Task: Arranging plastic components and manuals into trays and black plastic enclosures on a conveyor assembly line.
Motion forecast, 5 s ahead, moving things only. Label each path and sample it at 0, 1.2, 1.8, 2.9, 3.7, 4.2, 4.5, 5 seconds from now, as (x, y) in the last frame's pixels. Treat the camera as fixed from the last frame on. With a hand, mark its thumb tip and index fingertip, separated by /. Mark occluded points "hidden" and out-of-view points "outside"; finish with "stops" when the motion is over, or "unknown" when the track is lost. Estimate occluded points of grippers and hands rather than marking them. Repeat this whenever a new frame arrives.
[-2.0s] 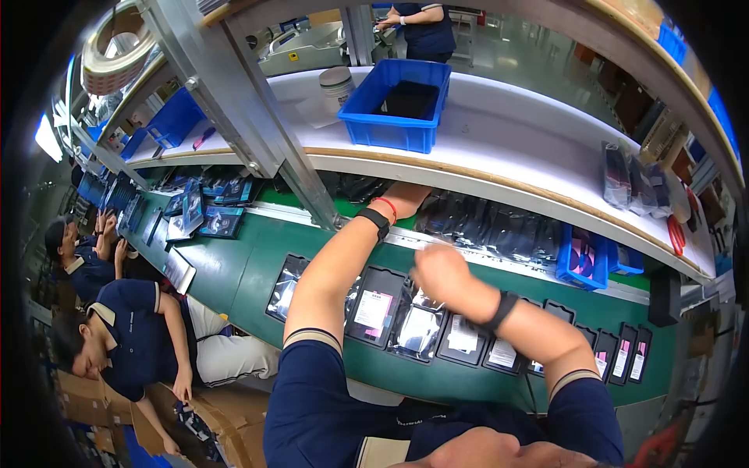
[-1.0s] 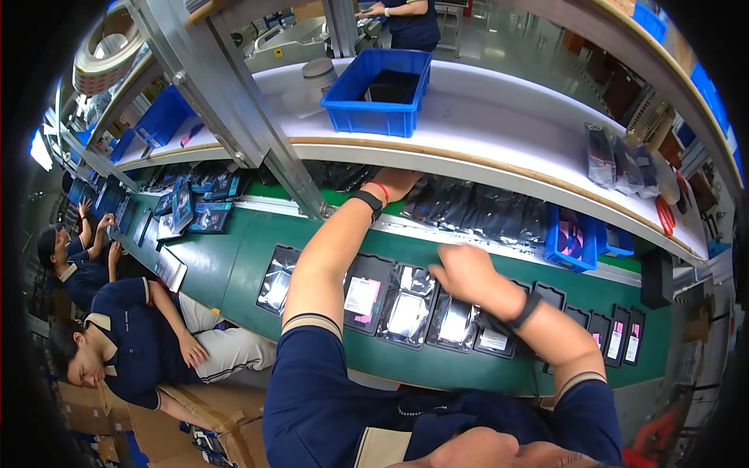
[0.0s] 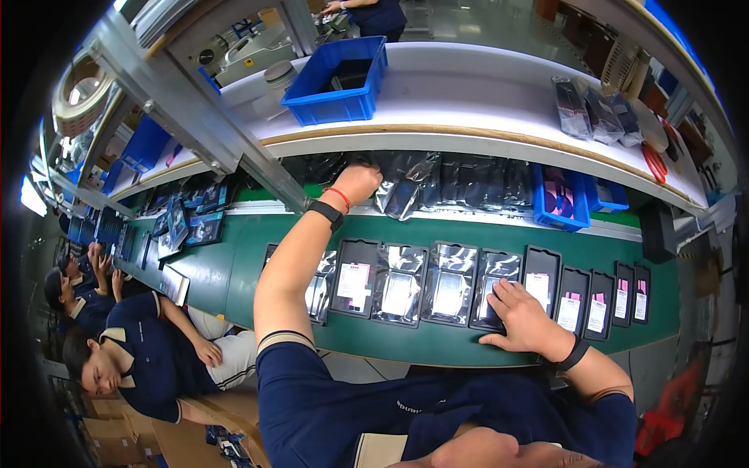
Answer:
black plastic tray: (355, 278) (355, 278) (346, 286) (244, 279) stops
silver anti-static bag: hidden (351, 182) (346, 271) (245, 273) stops
black tray with silver bag: (400, 284) (400, 284) (386, 291) (271, 281) stops
silver anti-static bag: (496, 284) (348, 278) stops
black plastic tray: (540, 278) (540, 278) (516, 289) (396, 272) stops
silver anti-static bag: hidden (551, 256) (520, 270) (394, 272) stops
black plastic tray: (623, 294) (623, 294) (623, 294) (619, 296) (536, 287) (544, 283) stops
black plastic tray: (641, 295) (641, 295) (641, 295) (640, 291) (568, 290) (572, 285) stops
left hand: (372, 182)/(372, 183) (335, 216)/(343, 190) (365, 299)/(339, 272) (525, 371)/(546, 332) (436, 314)/(440, 269) (420, 350)/(416, 327) (389, 351)/(384, 338) (388, 328)/(384, 309)
right hand: (485, 335)/(495, 296) (546, 294)/(544, 268) (502, 325)/(511, 282) (625, 307)/(643, 285) (540, 272)/(548, 226) (454, 146)/(445, 124) (452, 154)/(436, 136) (471, 287)/(453, 261)

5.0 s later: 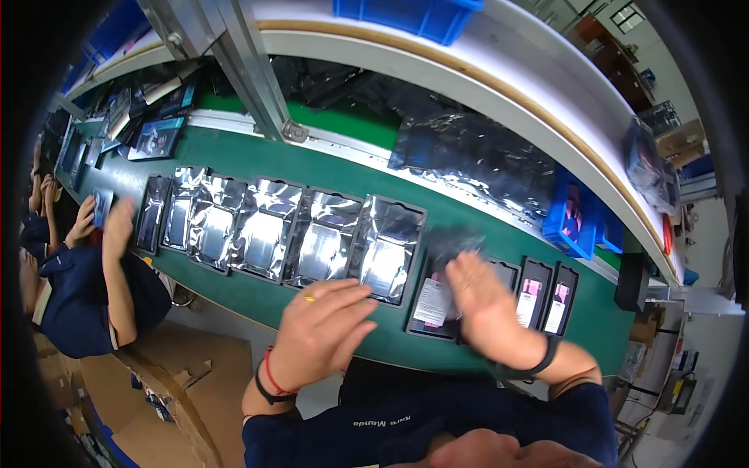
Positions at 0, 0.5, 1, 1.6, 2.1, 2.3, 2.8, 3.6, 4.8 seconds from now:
black plastic tray: (387, 249) (387, 249) (387, 249) (387, 249) (387, 249) (387, 249) (387, 249) (370, 248) hidden
silver anti-static bag: (387, 249) (387, 249) (387, 249) (387, 249) (387, 249) (387, 249) (387, 249) (370, 247) hidden
black plastic tray: (435, 302) (435, 302) (435, 302) (435, 302) (435, 302) (435, 302) (435, 302) (430, 285) hidden
silver anti-static bag: (454, 255) (455, 284) (448, 286) (452, 295) (452, 295) (452, 295) (452, 295) (440, 281) hidden
silver anti-static bag: hidden hidden hidden (503, 298) (492, 299) (504, 297) (498, 300) (302, 236) (302, 236)
black plastic tray: (530, 296) (530, 296) (530, 296) (530, 296) (530, 296) (530, 296) (530, 296) (509, 299) hidden
silver anti-static bag: hidden hidden hidden (534, 292) (541, 307) (541, 307) (541, 307) (507, 287) hidden
black plastic tray: (559, 301) (559, 301) (559, 301) (559, 301) (559, 301) (556, 300) (549, 299) (538, 298) (366, 252)
silver anti-static bag: hidden hidden hidden hidden hidden hidden (495, 154) (543, 287) (366, 246)
left hand: (371, 330)/(372, 307) (438, 357)/(445, 315) (439, 360)/(442, 323) (484, 333)/(501, 307) (485, 341)/(484, 299) (491, 334)/(497, 302) (480, 337)/(484, 303) (440, 322)/(431, 276) (208, 265)/(185, 230)
right hand: (468, 292)/(458, 259) (481, 117)/(483, 99) (474, 94)/(469, 77) (522, 327)/(517, 311) (523, 250)/(525, 228) (503, 116)/(508, 101) (509, 157)/(502, 139) (518, 331)/(535, 298) (506, 258)/(534, 233)

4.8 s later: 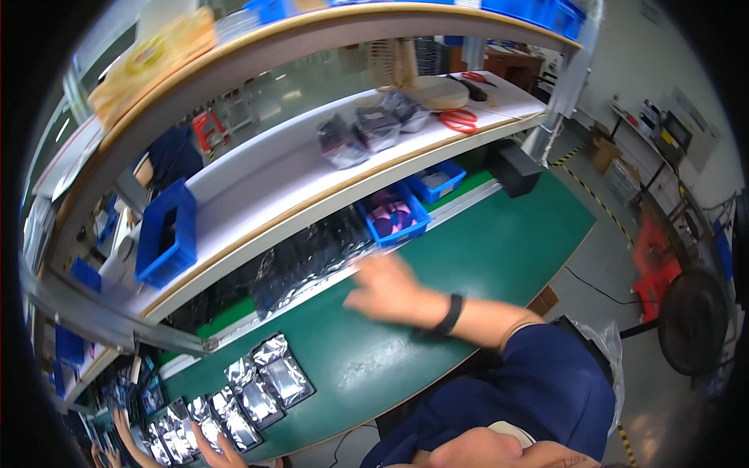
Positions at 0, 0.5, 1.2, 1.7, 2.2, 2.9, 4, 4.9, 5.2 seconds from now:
stack of black trays: hidden (491, 180) (470, 220) (416, 257) (352, 327) (315, 327) (396, 313) hidden hidden
stack of black trays: (514, 168) (494, 182) (521, 195) (530, 193) stops
black plastic tray: hidden hidden hidden hidden hidden (372, 312) (314, 373) stops
black plastic tray: hidden hidden hidden hidden hidden hidden hidden (439, 295) (418, 301)
black plastic tray: hidden hidden hidden hidden (440, 271) (440, 271) (440, 271) (469, 237) (473, 244)
left hand: (219, 438)/(195, 427) (455, 329)/(449, 309) (485, 234)/(480, 235) (441, 283)/(419, 275) (383, 338)/(365, 335) (341, 342)/(341, 351) (404, 307)/(402, 323) (450, 317)/(444, 306) (475, 256)/(465, 247)
right hand: (356, 298)/(353, 266) (509, 175)/(521, 178) (536, 184)/(541, 190) (430, 271)/(441, 275) (463, 255)/(472, 254) (387, 297)/(399, 302) (405, 300)/(407, 307) (486, 239)/(487, 230) (481, 260)/(482, 254)

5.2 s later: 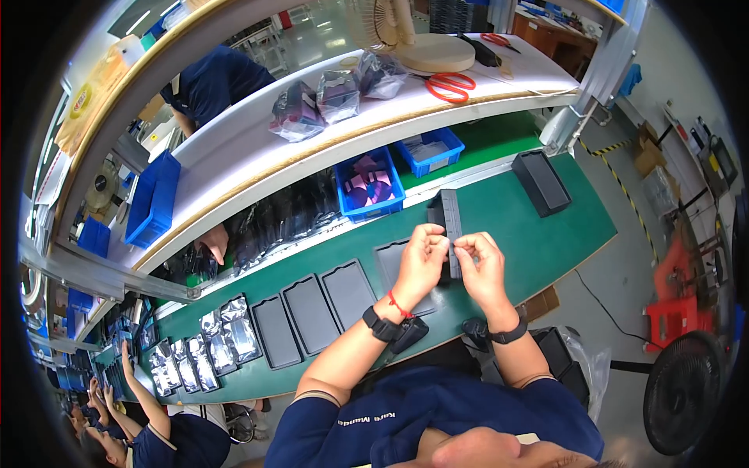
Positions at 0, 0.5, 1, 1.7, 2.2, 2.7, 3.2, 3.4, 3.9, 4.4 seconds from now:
black plastic tray: hidden hidden (444, 261) (418, 258) stops
black plastic tray: hidden hidden hidden hidden (526, 255) (497, 241) hidden hidden hidden (498, 235)
black plastic tray: (446, 232) (453, 238) (515, 228) (533, 227) (548, 237) (530, 224) stops
bunch of pink plastic films: hidden hidden hidden hidden hidden hidden hidden (373, 186) (373, 176) (298, 320)
left hand: (449, 245)/(441, 232) (454, 244)/(452, 248) (475, 258)/(466, 252) (514, 243)/(507, 248) (536, 247)/(524, 249) (498, 268)/(489, 254) (451, 277)/(443, 262) (383, 303)/(378, 295) (341, 316)/(341, 314) (289, 323)/(310, 309)
right hand: (458, 250)/(459, 244) (457, 242)/(461, 248) (533, 229)/(533, 233) (544, 235)/(542, 240) (569, 235)/(563, 241) (542, 230)/(548, 213) (388, 200)/(383, 187) (366, 188)/(362, 178) (371, 168)/(367, 163) (285, 299)/(277, 296)

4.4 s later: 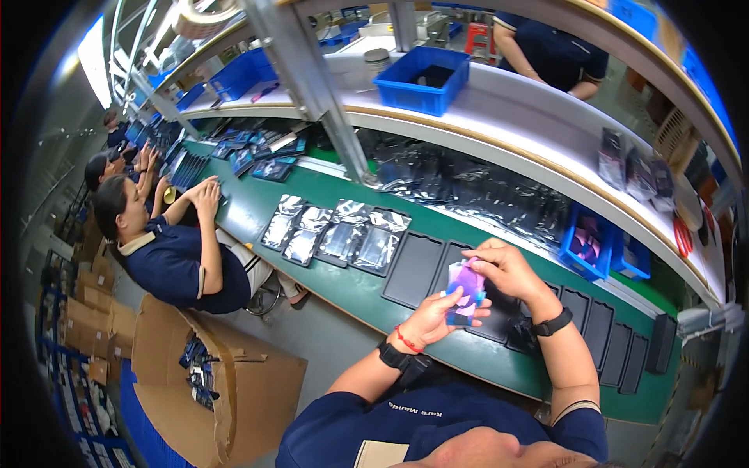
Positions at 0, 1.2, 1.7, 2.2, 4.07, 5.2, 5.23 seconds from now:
bunch of pink plastic films: (465, 290) (445, 283) (496, 296) (527, 299) (567, 227) hidden hidden
pink plastic film: hidden hidden (517, 303) (494, 298) stops
left hand: (458, 287)/(478, 290) (448, 287)/(452, 280) (501, 308)/(501, 291) (530, 312)/(532, 301) (566, 233)/(567, 210) (576, 290)/(580, 284) (575, 291)/(579, 288)
right hand: (474, 265)/(466, 256) (471, 281)/(477, 263) (513, 298)/(524, 282) (548, 311)/(561, 297) (614, 370)/(636, 364) (604, 279)/(603, 269) (591, 286)/(590, 276)

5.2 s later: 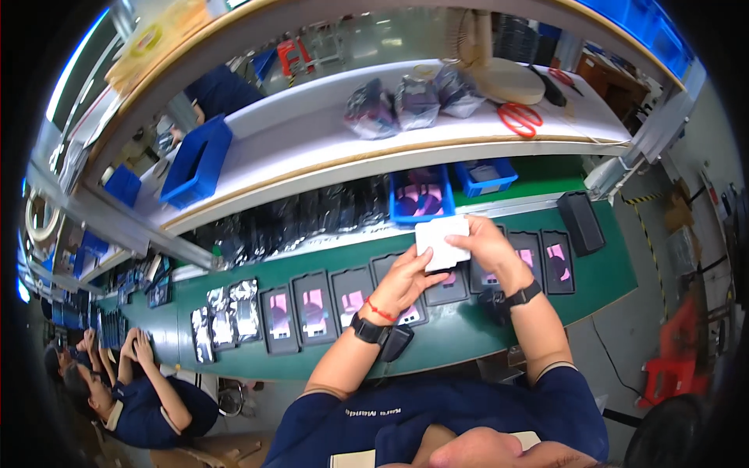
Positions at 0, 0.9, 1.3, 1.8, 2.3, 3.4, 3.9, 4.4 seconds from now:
stack of white paper manuals: (442, 242) (273, 340) (285, 329) (284, 331) (293, 322) (359, 301) (387, 287) (398, 281)
white paper manual: hidden hidden hidden (316, 321) (329, 312) (280, 327) stops
left hand: (427, 253)/(437, 244) (278, 343)/(270, 330) (283, 332)/(286, 318) (288, 336)/(282, 322) (294, 328)/(289, 314) (364, 306)/(361, 291) (394, 294)/(390, 279) (402, 287)/(399, 273)
right hand: (450, 233)/(445, 224) (283, 321)/(291, 314) (305, 316)/(307, 313) (314, 318)/(314, 308) (336, 303)/(333, 293) (398, 294)/(397, 276) (449, 264)/(455, 259) (462, 256)/(471, 254)

